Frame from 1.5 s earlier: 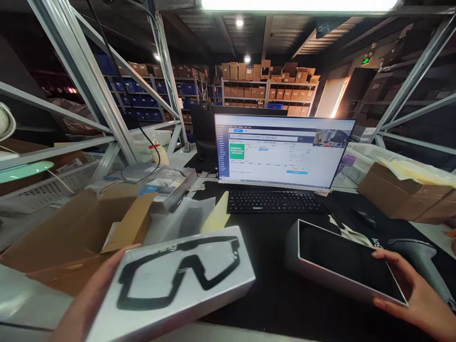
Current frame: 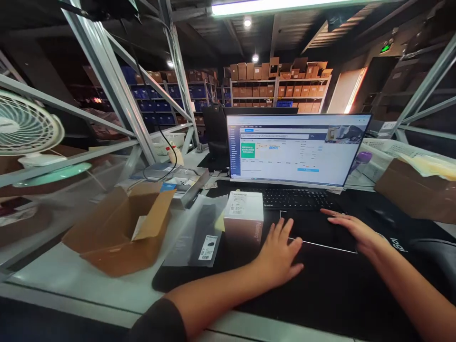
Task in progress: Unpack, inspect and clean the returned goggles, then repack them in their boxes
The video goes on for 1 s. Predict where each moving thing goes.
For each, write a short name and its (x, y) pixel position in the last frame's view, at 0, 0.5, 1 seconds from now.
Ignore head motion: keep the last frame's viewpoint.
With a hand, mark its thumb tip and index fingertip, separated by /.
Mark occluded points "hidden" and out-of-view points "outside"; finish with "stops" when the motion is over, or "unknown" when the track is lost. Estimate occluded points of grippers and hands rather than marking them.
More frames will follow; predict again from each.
white inner box tray: (317, 237) (327, 236) (311, 234)
black zippered goggles case: (318, 229) (337, 218) (374, 197)
left hand: (299, 267)/(299, 243) (302, 250)/(306, 233) (294, 247)/(296, 254)
right hand: (326, 219)/(321, 213) (357, 213)/(350, 213) (421, 212)/(399, 203)

